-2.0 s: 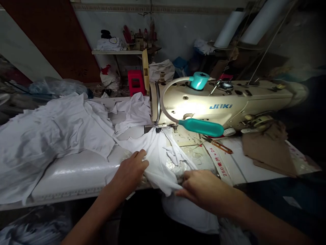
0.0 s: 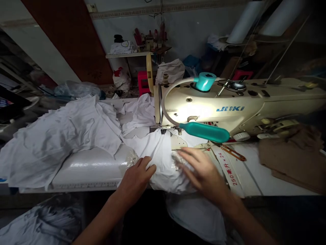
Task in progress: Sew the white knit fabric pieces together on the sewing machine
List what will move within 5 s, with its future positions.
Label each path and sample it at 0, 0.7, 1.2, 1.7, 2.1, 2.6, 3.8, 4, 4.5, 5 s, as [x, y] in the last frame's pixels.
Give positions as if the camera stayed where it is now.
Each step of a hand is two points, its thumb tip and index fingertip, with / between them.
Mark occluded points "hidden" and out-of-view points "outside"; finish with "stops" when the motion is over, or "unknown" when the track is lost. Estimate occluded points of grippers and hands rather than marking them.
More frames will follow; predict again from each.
white knit fabric piece: [160, 160] [160, 161] [162, 164] [160, 165] [160, 166] [164, 167] [162, 158] [162, 157] stops
left hand: [140, 172]/[152, 170] [138, 168]/[142, 174] [166, 210]/[176, 211] [140, 141]/[140, 138] [134, 143]/[134, 141] [161, 150]/[162, 153] [169, 181]/[175, 178] [169, 183]/[175, 179] [167, 186]/[172, 179] [166, 185]/[171, 177]
right hand: [188, 162]/[184, 156] [171, 184]/[165, 181] [169, 186]/[166, 186] [165, 195]/[167, 199] [163, 205]/[165, 207] [161, 211]/[163, 211] [179, 179]/[173, 171] [180, 179]/[173, 170] [178, 183]/[171, 170] [177, 184]/[168, 172]

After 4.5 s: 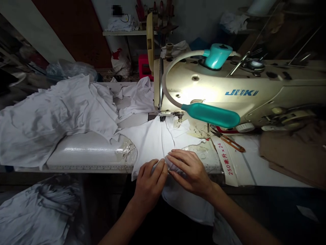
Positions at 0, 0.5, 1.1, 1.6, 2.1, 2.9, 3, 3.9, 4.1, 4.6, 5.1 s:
white knit fabric piece: [158, 143] [157, 144] [162, 144] [158, 143] [159, 135] [161, 136] [161, 137] [156, 142] [156, 142] [155, 140] [155, 138]
left hand: [163, 173]/[168, 166] [161, 171]/[167, 164] [160, 146]/[163, 143] [157, 139]/[161, 137] [154, 147]/[162, 137] [152, 149]/[159, 141] [149, 152]/[155, 145] [150, 171]/[152, 177] [146, 169]/[152, 171] [154, 152]/[155, 147] [153, 155]/[152, 156]

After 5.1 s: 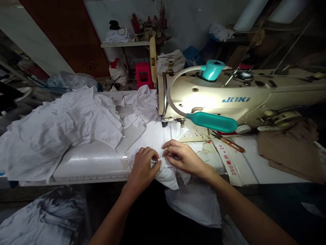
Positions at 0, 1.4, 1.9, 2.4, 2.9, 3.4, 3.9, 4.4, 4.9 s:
left hand: [159, 161]/[158, 161] [157, 161]/[161, 161] [164, 167]/[169, 165] [162, 165]/[167, 163] [166, 170]/[171, 164] [165, 176]/[171, 167] [129, 173]/[133, 171] [131, 163]/[135, 154] [162, 162]/[169, 156]
right hand: [169, 157]/[164, 156] [174, 186]/[171, 179] [177, 182]/[175, 170] [179, 182]/[176, 177] [178, 179]/[174, 169] [175, 179]/[171, 166] [175, 176]/[170, 167] [175, 175]/[169, 166] [172, 173]/[168, 160]

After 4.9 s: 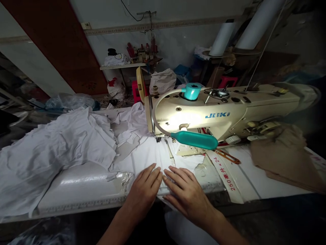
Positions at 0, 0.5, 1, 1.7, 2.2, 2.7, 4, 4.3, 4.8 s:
white knit fabric piece: [158, 157] [156, 154] [156, 150] [157, 148] [155, 146] [147, 145] [144, 146] [142, 144] [143, 143]
left hand: [156, 182]/[163, 174] [153, 172]/[160, 163] [149, 161]/[157, 153] [146, 150]/[156, 142] [147, 135]/[155, 133] [147, 151]/[146, 151] [159, 163]/[158, 146] [157, 157]/[158, 146] [156, 156]/[158, 150]
right hand: [167, 193]/[162, 179] [163, 179]/[159, 164] [159, 165]/[157, 154] [161, 157]/[159, 148] [164, 159]/[156, 152] [169, 153]/[161, 144] [169, 153]/[165, 150] [166, 156]/[161, 150] [166, 156]/[161, 152]

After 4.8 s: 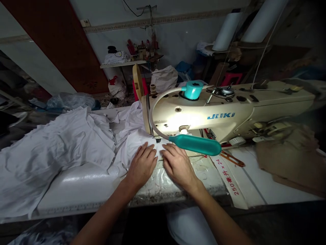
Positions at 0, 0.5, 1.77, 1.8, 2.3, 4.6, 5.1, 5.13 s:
white knit fabric piece: [143, 144] [143, 146] [138, 144] [139, 143] [136, 145] [131, 118] stops
white knit fabric piece: [69, 142] [69, 142] [69, 142] [69, 142] [69, 142] [48, 152] [75, 202] [78, 203]
left hand: [156, 157]/[158, 151] [157, 157]/[160, 157] [156, 158]/[159, 149] [156, 158]/[159, 149] [155, 159]/[160, 150] [95, 148]/[89, 148] [133, 169]/[133, 156] [138, 172]/[138, 158]
right hand: [166, 158]/[160, 153] [164, 161]/[160, 157] [256, 152]/[250, 151] [260, 151]/[254, 148] [254, 156]/[252, 141] unknown

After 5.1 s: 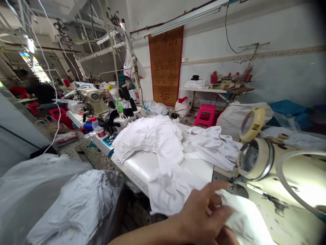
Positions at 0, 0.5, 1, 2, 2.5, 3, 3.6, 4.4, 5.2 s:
white knit fabric piece: [186, 191] [252, 241] outside [261, 244] [260, 232] [264, 224] [254, 221] [251, 214] [248, 214]
left hand: [230, 207]/[228, 192] [225, 228]/[232, 227] [204, 234]/[206, 242] [211, 176]/[207, 174] [214, 169]/[210, 166] [202, 162]/[199, 159] [201, 147]/[200, 144] [204, 191]/[201, 195] [200, 197]/[198, 197]

